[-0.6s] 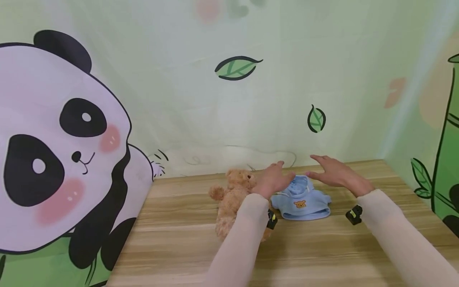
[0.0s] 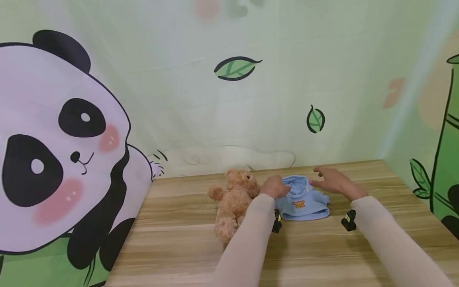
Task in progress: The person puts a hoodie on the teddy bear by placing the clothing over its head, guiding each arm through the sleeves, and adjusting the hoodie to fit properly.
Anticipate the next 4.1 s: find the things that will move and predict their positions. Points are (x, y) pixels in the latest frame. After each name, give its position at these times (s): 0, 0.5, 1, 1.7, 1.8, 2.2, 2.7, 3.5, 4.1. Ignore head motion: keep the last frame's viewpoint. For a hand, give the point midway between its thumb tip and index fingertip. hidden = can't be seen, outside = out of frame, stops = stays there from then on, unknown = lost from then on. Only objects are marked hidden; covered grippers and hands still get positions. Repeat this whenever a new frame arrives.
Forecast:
light blue toy hoodie: (301, 201) (301, 201) (301, 201) (302, 200) (302, 200) (303, 200) (304, 196) (297, 182) (283, 175)
left hand: (279, 182) (275, 187) (275, 192) (275, 193) (275, 193) (277, 190) (278, 183) (272, 168) (260, 160)
right hand: (302, 174) (302, 181) (302, 186) (305, 189) (305, 189) (305, 187) (306, 183) (301, 170) (290, 164)

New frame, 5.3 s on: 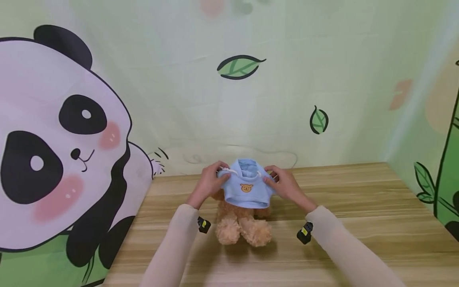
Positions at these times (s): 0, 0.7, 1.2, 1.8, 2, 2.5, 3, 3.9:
light blue toy hoodie: (247, 185) (244, 192) (243, 193) (245, 191) (255, 192) (267, 192) stops
brown teddy bear: (243, 217) (243, 217) (239, 217) (243, 215) (256, 217) (270, 218) (270, 217) (273, 213)
left hand: (228, 169) (225, 177) (221, 181) (221, 186) (229, 188) (242, 189) (250, 196) (251, 199)
right hand: (259, 172) (255, 183) (255, 190) (258, 189) (267, 188) (280, 189) (279, 188) (274, 196)

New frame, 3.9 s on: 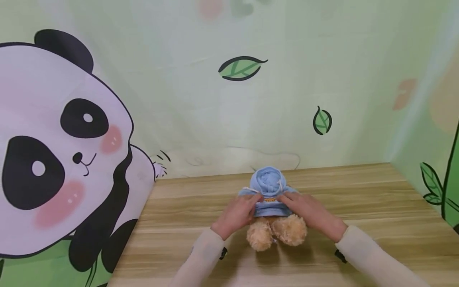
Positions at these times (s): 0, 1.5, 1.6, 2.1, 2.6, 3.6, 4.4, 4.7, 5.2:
light blue toy hoodie: (270, 193) (273, 174) (273, 170) (272, 160) (270, 157) (270, 162) (273, 172) stops
brown teddy bear: (275, 222) (275, 222) (275, 222) (275, 222) (275, 222) (275, 222) (275, 222) (276, 213) (275, 212)
left hand: (254, 201) (258, 171) (258, 169) (257, 162) (255, 162) (256, 168) (266, 180) stops
right hand: (277, 198) (277, 169) (277, 166) (275, 160) (273, 162) (274, 168) (278, 177) (277, 180) (275, 182)

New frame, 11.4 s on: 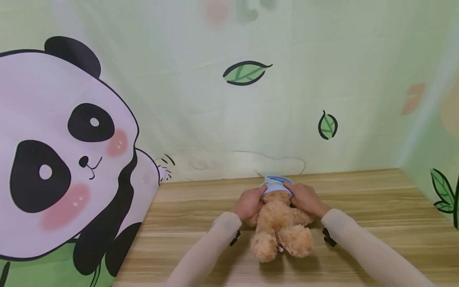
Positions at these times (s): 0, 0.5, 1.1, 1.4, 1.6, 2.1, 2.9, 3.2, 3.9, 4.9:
right hand: (282, 189) (281, 190) (280, 194) (281, 196) (279, 195) (276, 197) (285, 191) (286, 190) (283, 189) (283, 188)

